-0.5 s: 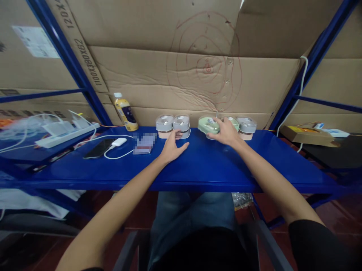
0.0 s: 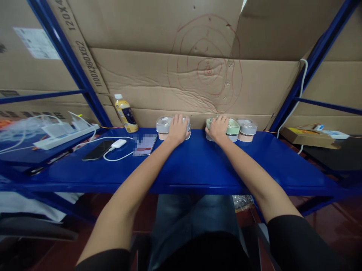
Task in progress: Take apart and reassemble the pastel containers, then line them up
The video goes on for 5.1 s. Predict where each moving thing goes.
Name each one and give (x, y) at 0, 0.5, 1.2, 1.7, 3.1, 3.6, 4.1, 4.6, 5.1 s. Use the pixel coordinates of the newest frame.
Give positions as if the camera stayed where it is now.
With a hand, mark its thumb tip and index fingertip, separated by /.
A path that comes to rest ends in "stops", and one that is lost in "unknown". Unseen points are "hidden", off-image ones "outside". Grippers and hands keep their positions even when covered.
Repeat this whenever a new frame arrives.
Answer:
grey soap box with clear lid: (182, 123) (197, 133) (199, 154) (192, 140) (195, 156) (194, 151) (200, 133) stops
left hand: (190, 133)/(189, 119) (195, 144)/(199, 129) (196, 168)/(194, 141) (188, 150)/(189, 145) (189, 167)/(193, 147) (193, 160)/(191, 148) (204, 138)/(199, 134) (189, 136)/(187, 130) (188, 139)/(185, 130)
right hand: (204, 127)/(212, 119) (207, 132)/(209, 123) (202, 162)/(198, 141) (214, 135)/(217, 127) (196, 167)/(189, 144) (207, 141)/(209, 135) (222, 128)/(223, 132) (208, 131)/(210, 121) (212, 127)/(213, 123)

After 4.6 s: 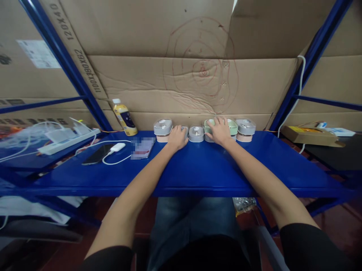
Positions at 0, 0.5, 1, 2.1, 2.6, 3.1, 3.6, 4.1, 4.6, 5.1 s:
grey soap box with clear lid: (182, 132) (181, 134) (181, 134) (189, 160) (193, 154) (191, 155) (191, 158) (189, 160) (186, 125) (196, 126)
left hand: (187, 138)/(185, 131) (186, 140)/(183, 131) (187, 140)/(183, 131) (189, 174)/(186, 146) (186, 164)/(190, 157) (186, 166)/(190, 155) (189, 173)/(185, 145) (191, 173)/(187, 148) (191, 132)/(176, 121) (196, 124)/(182, 120)
right hand: (206, 132)/(208, 122) (210, 128)/(211, 123) (211, 127)/(213, 123) (190, 172)/(186, 146) (213, 134)/(213, 130) (214, 132)/(212, 131) (194, 168)/(188, 146) (189, 174)/(184, 150) (237, 115)/(226, 120) (240, 115)/(229, 123)

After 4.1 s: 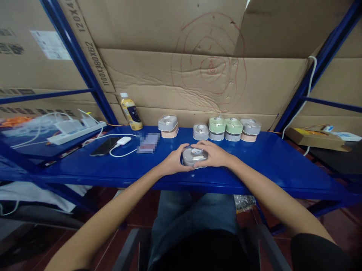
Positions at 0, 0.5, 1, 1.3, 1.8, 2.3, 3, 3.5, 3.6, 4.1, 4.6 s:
grey soap box with clear lid: (195, 156) (192, 121) (202, 124) stops
grey soap box with clear lid: (167, 123) (167, 123) (167, 123) (171, 122) (188, 121) (204, 151) (195, 137) (204, 150) (205, 149) (204, 150) (202, 153)
left hand: (195, 169)/(192, 144) (196, 129)/(181, 117) (201, 121)/(187, 117) (178, 126)/(162, 113) (186, 130)/(180, 113) (200, 162)/(203, 142) (191, 144)/(191, 140) (200, 163)/(201, 138) (200, 164)/(200, 136) (201, 165)/(199, 132) (200, 167)/(203, 139)
right hand: (194, 170)/(188, 147) (244, 114)/(232, 119) (247, 114)/(234, 122) (243, 115)/(232, 124) (221, 126)/(221, 126) (207, 149)/(207, 132) (218, 136)/(222, 129) (208, 154)/(205, 135) (205, 159)/(200, 138) (202, 161)/(195, 141) (202, 166)/(195, 143)

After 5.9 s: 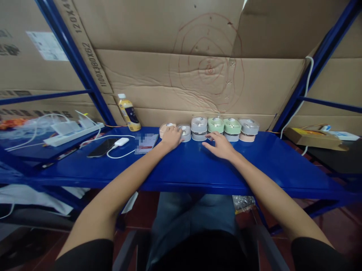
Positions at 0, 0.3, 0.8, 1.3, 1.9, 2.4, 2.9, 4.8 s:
grey soap box with clear lid: (183, 133) (168, 135) stops
peach soap box with clear lid: (165, 130) (169, 130) (184, 151) (201, 157) (184, 137) (199, 154) (198, 154) (170, 124)
grey soap box with clear lid: (249, 126) (249, 126) (249, 126) (249, 126) (249, 126) (249, 126) (249, 126) (235, 126)
left hand: (183, 140)/(182, 132) (176, 139)/(175, 125) (184, 163)/(186, 152) (196, 168)/(196, 146) (179, 144)/(181, 143) (194, 163)/(196, 152) (198, 166)/(191, 141) (166, 123)/(165, 120)
right hand: (203, 144)/(204, 139) (203, 143)/(204, 140) (197, 163)/(194, 139) (207, 151)/(204, 139) (215, 137)/(217, 130) (211, 142)/(212, 133) (198, 164)/(190, 145) (236, 126)/(239, 122)

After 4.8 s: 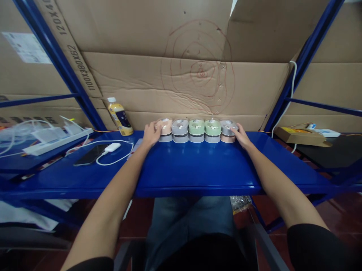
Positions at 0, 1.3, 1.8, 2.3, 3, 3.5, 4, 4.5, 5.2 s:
grey soap box with clear lid: (229, 127) (201, 146) (203, 152) (202, 154) (179, 145) (197, 148) (203, 151) (201, 151) (237, 157)
left hand: (160, 126)/(159, 123) (193, 156)/(196, 137) (200, 166)/(203, 141) (198, 162)/(202, 151) (177, 151)/(172, 150) (196, 158)/(192, 149) (203, 167)/(196, 137) (203, 168)/(195, 137) (200, 159)/(199, 146)
right hand: (230, 127)/(233, 123) (210, 146)/(205, 138) (206, 164)/(199, 140) (218, 140)/(216, 136) (223, 154)/(218, 144) (219, 142)/(217, 134) (204, 159)/(200, 141) (199, 162)/(194, 145) (236, 165)/(234, 147)

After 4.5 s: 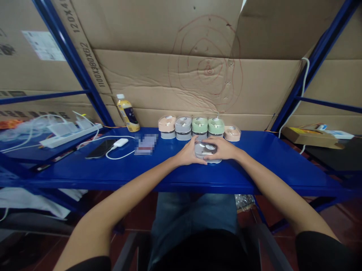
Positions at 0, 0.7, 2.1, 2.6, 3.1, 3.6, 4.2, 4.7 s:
grey soap box with clear lid: (206, 149) (242, 156) (247, 133) stops
peach soap box with clear lid: (232, 133) (232, 133) (231, 137) (223, 149) (205, 151) (188, 141) (204, 149) (203, 149)
left hand: (208, 166)/(200, 135) (204, 157)/(204, 143) (203, 157)/(204, 144) (205, 166)/(204, 140) (203, 157)/(204, 152) (187, 144)/(186, 144) (204, 160)/(201, 136) (205, 163)/(199, 130)
right hand: (204, 160)/(199, 142) (240, 164)/(239, 146) (225, 137)/(230, 135) (219, 157)/(219, 142) (219, 146)/(220, 133) (219, 147)/(220, 135) (211, 156)/(205, 134) (205, 161)/(195, 144)

